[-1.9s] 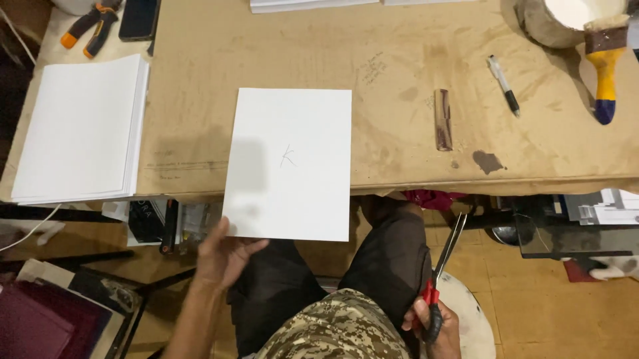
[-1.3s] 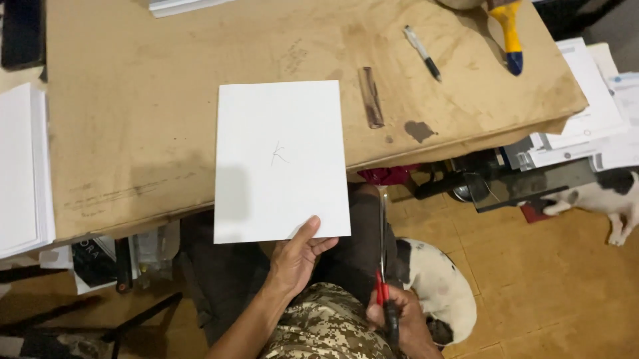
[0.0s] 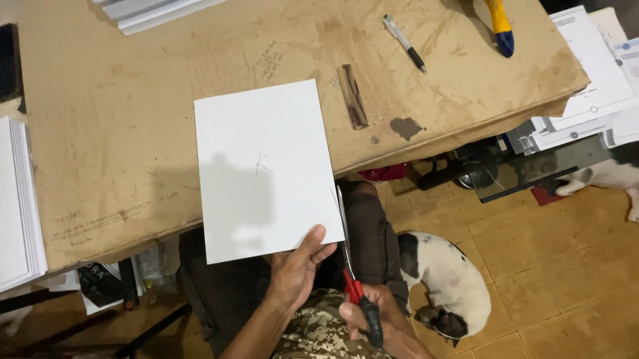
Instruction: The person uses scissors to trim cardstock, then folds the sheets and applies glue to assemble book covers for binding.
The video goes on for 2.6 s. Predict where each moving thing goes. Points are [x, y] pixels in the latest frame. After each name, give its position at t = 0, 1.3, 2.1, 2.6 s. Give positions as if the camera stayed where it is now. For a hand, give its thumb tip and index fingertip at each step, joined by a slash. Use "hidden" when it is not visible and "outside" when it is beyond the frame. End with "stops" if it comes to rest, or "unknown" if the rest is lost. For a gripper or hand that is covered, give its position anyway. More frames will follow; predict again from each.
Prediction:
white paper block marked K: [267, 169] [271, 175] [270, 176] [267, 182]
red and black scissors: [350, 274] [351, 271] [381, 292] [356, 288]
left hand: [322, 231]/[313, 222] [324, 236]/[311, 219] [295, 234]/[279, 215] [295, 243]/[275, 224]
right hand: [341, 300]/[345, 309] [337, 295]/[356, 306] [382, 319]/[379, 319] [354, 336]/[353, 318]

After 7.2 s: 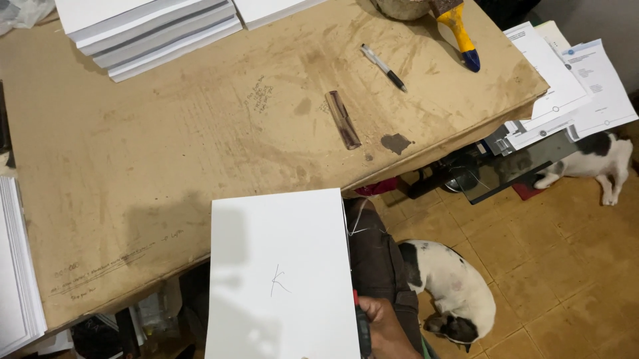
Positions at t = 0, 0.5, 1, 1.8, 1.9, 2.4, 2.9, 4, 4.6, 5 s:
white paper block marked K: hidden hidden [233, 263] [241, 220] [244, 219] [243, 221] [243, 221] [244, 221] [246, 227] [248, 233]
red and black scissors: [354, 291] [351, 294] [381, 262] [371, 289] [364, 287] [353, 291] [354, 289] [370, 294] [358, 297] [354, 294]
right hand: [347, 310]/[337, 302] [335, 316]/[330, 312] [370, 281]/[380, 305] [370, 319]/[364, 325] [373, 318]/[361, 332] [365, 316]/[350, 328] [353, 320]/[348, 324] [384, 321]/[389, 320] [370, 322]/[367, 330] [354, 334]/[352, 326]

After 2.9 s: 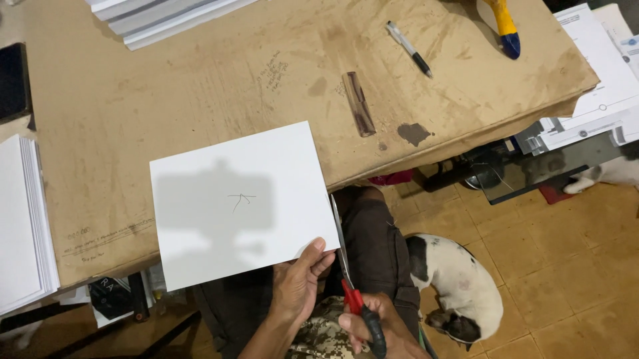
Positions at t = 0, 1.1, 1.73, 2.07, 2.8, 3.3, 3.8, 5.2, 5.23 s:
white paper block marked K: [242, 202] [243, 203] [242, 210] [244, 215] [245, 216] [250, 238] [252, 240] hidden hidden
red and black scissors: [348, 281] [365, 287] [352, 289] [348, 286] [353, 289] stops
left hand: [319, 244]/[322, 245] [297, 241]/[301, 238] [287, 248]/[271, 231] [292, 254]/[276, 238] [292, 255]/[274, 237] [300, 276]/[269, 257] [301, 280]/[273, 260] unknown
right hand: [343, 312]/[339, 315] [377, 315]/[382, 315] [361, 316]/[358, 322] [343, 325]/[343, 317] [360, 316]/[355, 324] [353, 302]/[355, 311] [334, 312]/[345, 320] [354, 303]/[338, 302] [359, 299]/[342, 303]

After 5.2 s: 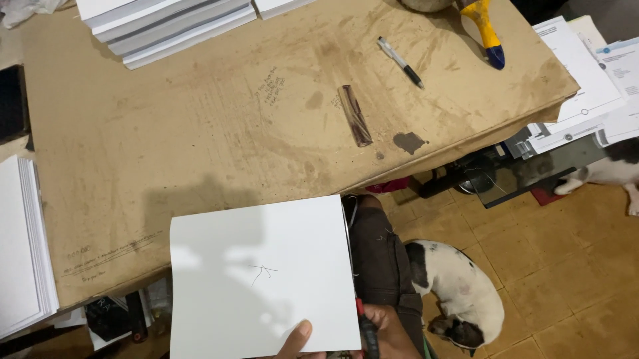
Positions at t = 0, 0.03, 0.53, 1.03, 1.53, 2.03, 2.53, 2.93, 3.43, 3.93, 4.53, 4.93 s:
white paper block marked K: hidden hidden hidden [251, 260] [246, 215] [247, 216] [248, 223] [203, 238] [171, 197] stops
red and black scissors: [357, 296] [359, 296] [356, 295] [367, 282] [358, 290] [352, 294] [376, 278] [351, 267] [369, 291] [360, 321] [493, 245] [449, 213]
right hand: [358, 312]/[342, 312] [362, 308]/[346, 313] [353, 315]/[335, 294] [354, 308]/[370, 322] [359, 317]/[350, 323] [345, 322]/[359, 328] [360, 306]/[366, 291] [362, 286]/[350, 299] [373, 288]/[371, 327] [414, 353]/[374, 319] [468, 285]/[464, 260] [425, 256]/[443, 218]

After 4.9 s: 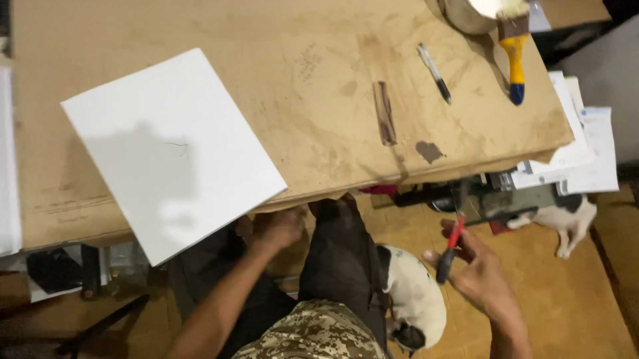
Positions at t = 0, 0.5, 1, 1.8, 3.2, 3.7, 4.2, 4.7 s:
white paper block marked K: [177, 150] [177, 150] [186, 156] [241, 185] [258, 214] [238, 123] outside outside
red and black scissors: [459, 221] [451, 73] stops
left hand: [300, 222]/[305, 219] [145, 262]/[168, 248] [165, 247]/[186, 229] [217, 258]/[235, 233] [183, 270]/[182, 240] [110, 150]/[105, 115] outside outside
right hand: [426, 256]/[443, 225] [445, 89]/[458, 96] [431, 96]/[444, 90] [285, 222]/[277, 208] [345, 227]/[329, 223] [304, 112]/[302, 110] outside outside

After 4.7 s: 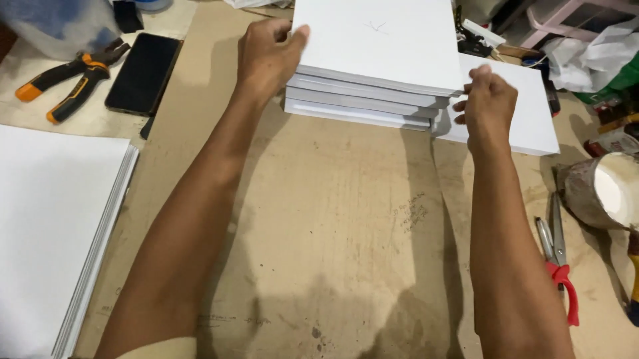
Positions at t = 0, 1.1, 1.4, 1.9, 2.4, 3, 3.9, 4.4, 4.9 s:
printed document block: outside outside outside outside outside [467, 313] [398, 285] stops
blank white cardstock sheet: [45, 239] [45, 239] [45, 239] [45, 239] [45, 239] [45, 239] [18, 227] [180, 267] [311, 300]
left hand: [306, 30]/[278, 49] [317, 234]/[333, 219] [348, 321]/[358, 270] [368, 337]/[377, 295] [387, 356]/[390, 308] outside [105, 268]/[80, 251] unknown
right hand: [481, 64]/[468, 86] outside outside outside outside outside/[558, 333] [518, 350]/[497, 329] [502, 327]/[495, 309] outside

